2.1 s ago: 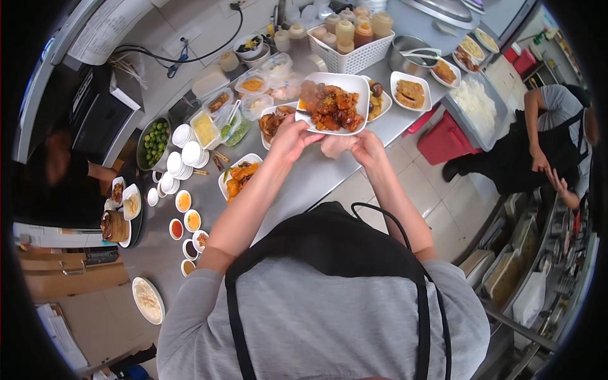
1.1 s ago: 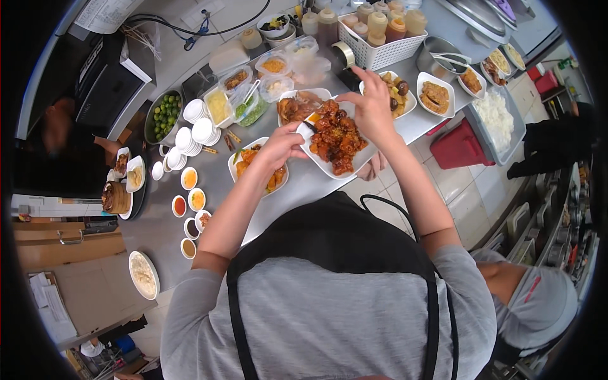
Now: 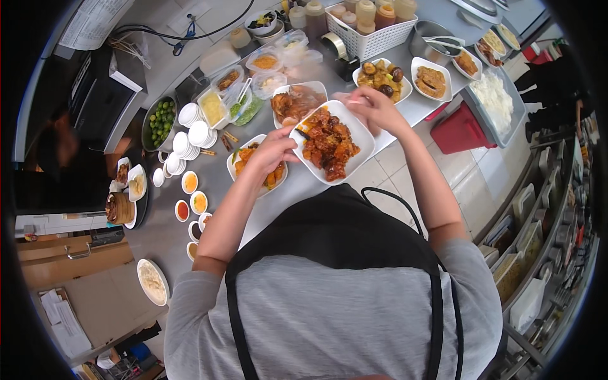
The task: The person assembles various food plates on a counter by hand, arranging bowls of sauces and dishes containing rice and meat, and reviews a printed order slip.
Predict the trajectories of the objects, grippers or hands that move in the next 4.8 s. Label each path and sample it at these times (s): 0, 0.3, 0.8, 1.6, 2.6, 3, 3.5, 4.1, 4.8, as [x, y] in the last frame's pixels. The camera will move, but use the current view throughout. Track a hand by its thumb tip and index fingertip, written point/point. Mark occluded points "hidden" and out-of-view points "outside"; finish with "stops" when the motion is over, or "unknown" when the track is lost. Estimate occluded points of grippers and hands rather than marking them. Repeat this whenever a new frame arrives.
white square plate of dark red glazed meat: [331, 142] [337, 142] [262, 133] [162, 246] [140, 260] stops
pink wiping cloth: [366, 114] [348, 107] [378, 140] [361, 133] [357, 141] [353, 138] stops
left hand: [296, 142]/[306, 129] [304, 141]/[313, 131] [242, 153]/[246, 141] [168, 254]/[167, 249] [109, 55]/[107, 42] [106, 51]/[105, 46] [106, 50]/[105, 47] [107, 56]/[105, 55] [97, 57]/[99, 49]
right hand: [356, 103]/[357, 99] [347, 107]/[347, 106] [375, 129]/[374, 124] [367, 126]/[363, 121] [365, 114]/[367, 113] [358, 114]/[363, 115] [350, 120]/[351, 122] stops

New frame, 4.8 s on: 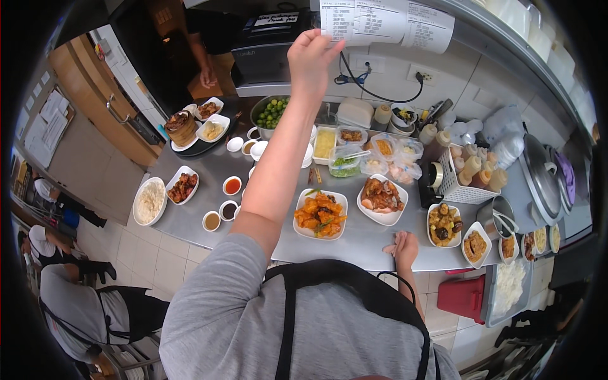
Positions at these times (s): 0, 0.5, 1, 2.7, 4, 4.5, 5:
left hand: [322, 34]/[328, 31] [323, 37]/[327, 33] [325, 34]/[327, 30] [323, 18]/[329, 15] [307, 26]/[306, 16] [173, 164]/[160, 146] [232, 145]/[233, 117]

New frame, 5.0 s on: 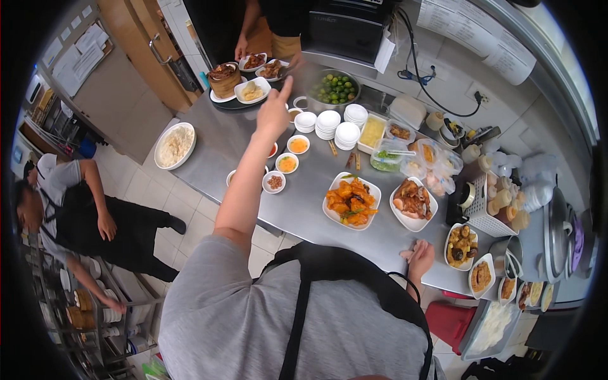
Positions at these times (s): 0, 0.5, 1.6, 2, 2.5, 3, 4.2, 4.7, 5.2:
pink wiping cloth: [409, 253] [411, 252] [410, 254] [411, 252] [411, 253] [414, 252] [430, 268] [427, 258] [425, 255]
left hand: [281, 108]/[289, 80] [257, 85]/[240, 56] [275, 108]/[283, 83] [283, 81]/[282, 49] [198, 107]/[190, 94] [168, 166]/[170, 171] [202, 128]/[204, 128] [215, 121]/[215, 118] [314, 201]/[316, 203]
right hand: [424, 241]/[421, 244] [424, 241]/[421, 243] [424, 241]/[422, 243] [425, 241]/[424, 244] [425, 241]/[421, 244] [424, 249]/[426, 246] [431, 270]/[443, 260] [435, 253]/[438, 250] [507, 257]/[507, 258]

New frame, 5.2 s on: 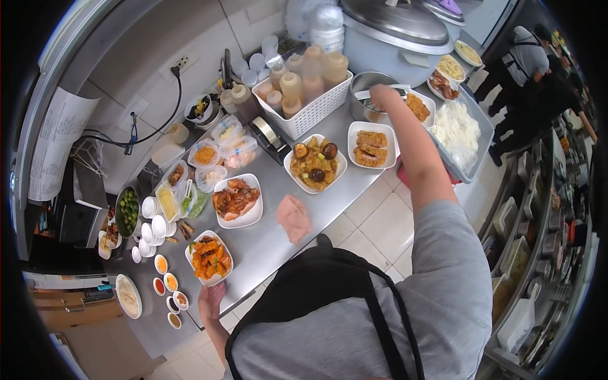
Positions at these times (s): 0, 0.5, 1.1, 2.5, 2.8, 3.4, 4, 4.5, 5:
pink wiping cloth: [294, 218] [294, 218] [294, 218] [294, 218] [294, 218] [275, 230] [265, 237] [267, 238] [262, 242]
white square plate of orange glazed food: [209, 258] [210, 256] [206, 257] [210, 251] [210, 261] [217, 271] [210, 273] [210, 267] [215, 272]
metal spoon: [371, 104] [323, 92] [204, 239] [379, 100] hidden hidden hidden hidden hidden
left hand: [204, 283]/[210, 277] [210, 276]/[208, 266] [211, 277]/[204, 263] [208, 274]/[206, 260] [209, 281]/[208, 268] [203, 281]/[204, 263] [203, 283]/[205, 272] [207, 278]/[202, 262] [199, 272]/[198, 259]
right hand: [377, 98]/[379, 99] [350, 116]/[344, 110] [228, 236]/[212, 233] [385, 100]/[385, 96] [310, 136]/[312, 130] [261, 213]/[260, 214] [275, 223]/[269, 215] [276, 219]/[274, 217] [262, 231]/[258, 229]

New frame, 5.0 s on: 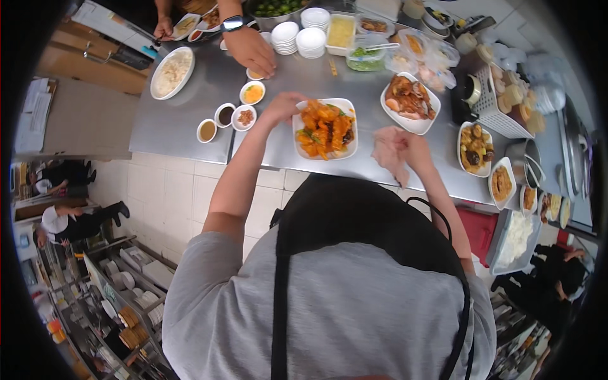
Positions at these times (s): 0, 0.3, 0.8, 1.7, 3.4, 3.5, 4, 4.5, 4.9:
pink wiping cloth: [391, 152] [387, 153] [376, 140] [373, 145] [377, 140] [368, 138] [373, 146] [372, 144] [433, 176]
white square plate of orange glazed food: [325, 129] [325, 131] [328, 133] [326, 133] [320, 133] [322, 133] [319, 133] [313, 128] [313, 128]
left hand: [299, 113]/[309, 102] [299, 110]/[307, 103] [304, 108]/[312, 102] [302, 109]/[312, 101] [331, 97]/[339, 96] [331, 97]/[338, 97] [321, 98]/[330, 96] [300, 95]/[306, 92] [284, 107]/[288, 104]
right hand: [399, 144]/[398, 140] [383, 131]/[384, 129] [342, 97]/[346, 95] [356, 118]/[360, 106] [362, 117]/[368, 114] [351, 109]/[355, 108] [363, 132]/[362, 129] [368, 152]/[367, 145] [431, 170]/[438, 158]

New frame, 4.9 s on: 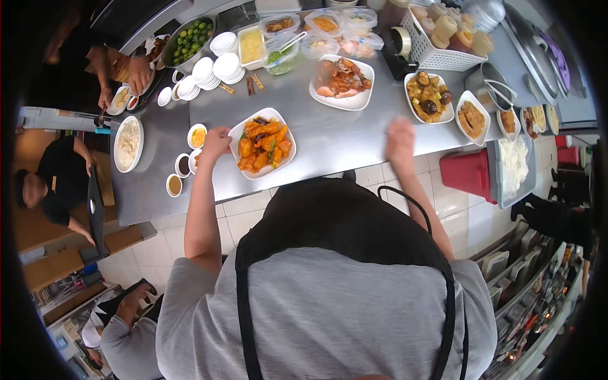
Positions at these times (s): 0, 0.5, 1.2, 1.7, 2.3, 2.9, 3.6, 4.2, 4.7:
pink wiping cloth: [395, 141] [363, 139] [451, 175] [354, 145] [326, 136] [284, 165] [383, 132] [370, 139] [370, 139]
white square plate of orange glazed food: [263, 143] [266, 142] [264, 144] [263, 146] [259, 138] [233, 130] [265, 119] [276, 117] [277, 117]
left hand: [229, 136]/[232, 132] [239, 155]/[243, 144] [244, 137]/[241, 123] [250, 104]/[251, 92] [232, 153]/[236, 143] [214, 159]/[217, 144] [245, 140]/[250, 130] [258, 136]/[261, 126] [258, 136]/[261, 127]
right hand: [393, 135]/[394, 121] [371, 131]/[366, 126] [449, 156]/[449, 155] [343, 134]/[339, 131] [312, 140]/[309, 124] [287, 178]/[273, 163] [386, 122]/[387, 103] [322, 27]/[324, 29] [328, 25]/[328, 24]

